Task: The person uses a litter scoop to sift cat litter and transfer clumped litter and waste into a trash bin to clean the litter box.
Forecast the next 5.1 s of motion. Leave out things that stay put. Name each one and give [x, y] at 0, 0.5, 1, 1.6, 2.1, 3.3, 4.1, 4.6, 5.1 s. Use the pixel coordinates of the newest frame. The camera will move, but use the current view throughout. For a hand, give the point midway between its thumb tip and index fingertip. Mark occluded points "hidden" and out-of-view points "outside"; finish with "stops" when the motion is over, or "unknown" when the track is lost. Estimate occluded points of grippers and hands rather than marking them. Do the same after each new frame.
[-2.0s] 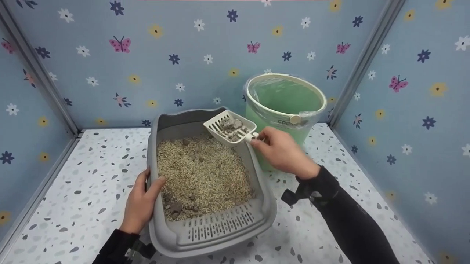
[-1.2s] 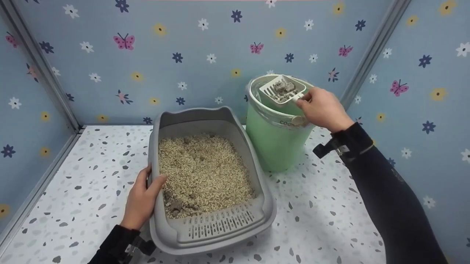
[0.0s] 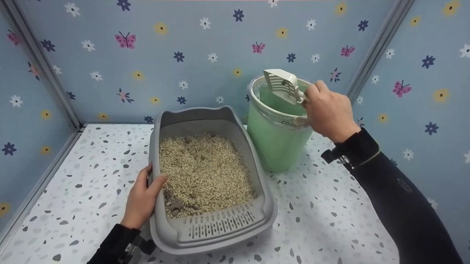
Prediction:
white slotted litter scoop: [284, 86] [226, 118] [208, 127] [200, 139] [201, 151] [190, 179] [187, 136] [179, 145] [184, 155]
right hand: [298, 100] [243, 122] [218, 128] [207, 132] [202, 137] [197, 160] [192, 130] [184, 138] [192, 146]

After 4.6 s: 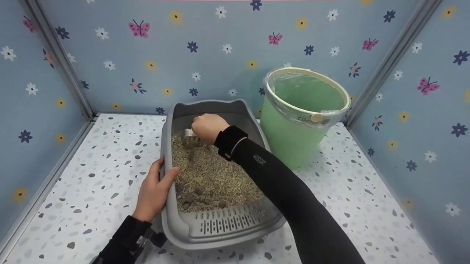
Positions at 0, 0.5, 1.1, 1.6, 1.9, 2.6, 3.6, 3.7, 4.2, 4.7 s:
white slotted litter scoop: [191, 138] [197, 149] [204, 172] [217, 155] [234, 146] [225, 133] [232, 157] [234, 156] stops
right hand: [196, 131] [205, 140] [206, 157] [221, 141] [232, 126] [231, 124] [232, 140] [234, 140] [242, 134] [242, 136]

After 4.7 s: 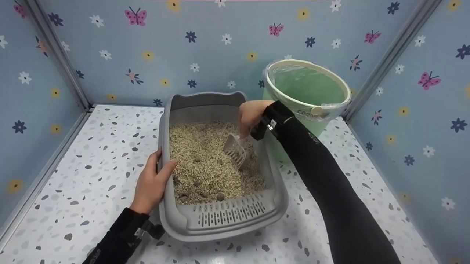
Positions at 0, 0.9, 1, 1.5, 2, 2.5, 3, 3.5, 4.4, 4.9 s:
white slotted litter scoop: [236, 150] [223, 153] [222, 154] [211, 154] [206, 155] [201, 156] [199, 156] [198, 157] [196, 161] [190, 162]
right hand: [241, 129] [230, 141] [229, 142] [219, 145] [214, 146] [208, 151] [208, 149] [207, 152] [210, 152] [209, 156]

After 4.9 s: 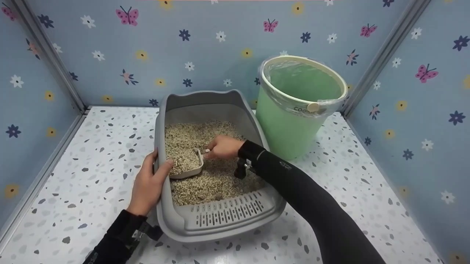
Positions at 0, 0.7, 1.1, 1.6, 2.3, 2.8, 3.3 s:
white slotted litter scoop: [187, 162] [187, 163] [187, 160] [190, 157] [201, 139] [213, 137] [221, 141]
right hand: [206, 155] [207, 155] [209, 155] [212, 155] [222, 148] [234, 149] [238, 150]

